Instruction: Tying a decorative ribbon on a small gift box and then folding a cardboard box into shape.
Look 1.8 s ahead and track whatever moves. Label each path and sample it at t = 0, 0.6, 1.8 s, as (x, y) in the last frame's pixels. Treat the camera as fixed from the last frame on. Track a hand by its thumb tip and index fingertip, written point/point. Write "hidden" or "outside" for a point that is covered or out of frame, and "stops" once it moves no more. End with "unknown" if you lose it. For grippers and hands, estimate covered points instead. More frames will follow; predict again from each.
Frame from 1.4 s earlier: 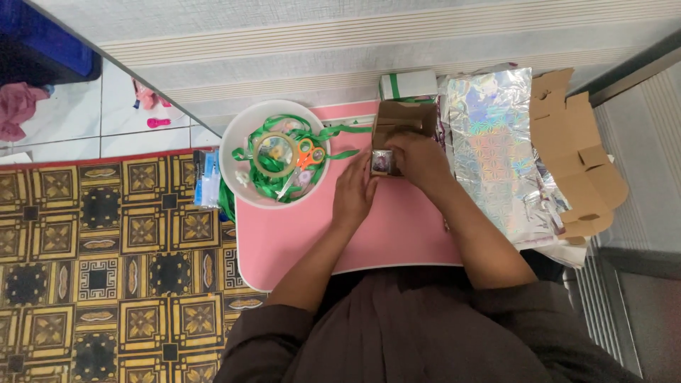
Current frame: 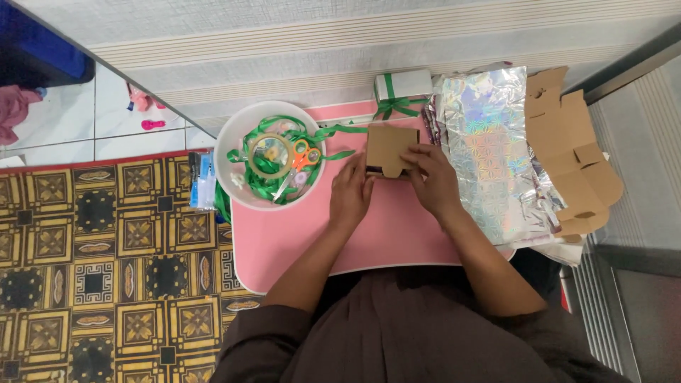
right hand: (411, 164)/(402, 154) (399, 174)/(399, 166) (399, 173)/(401, 169)

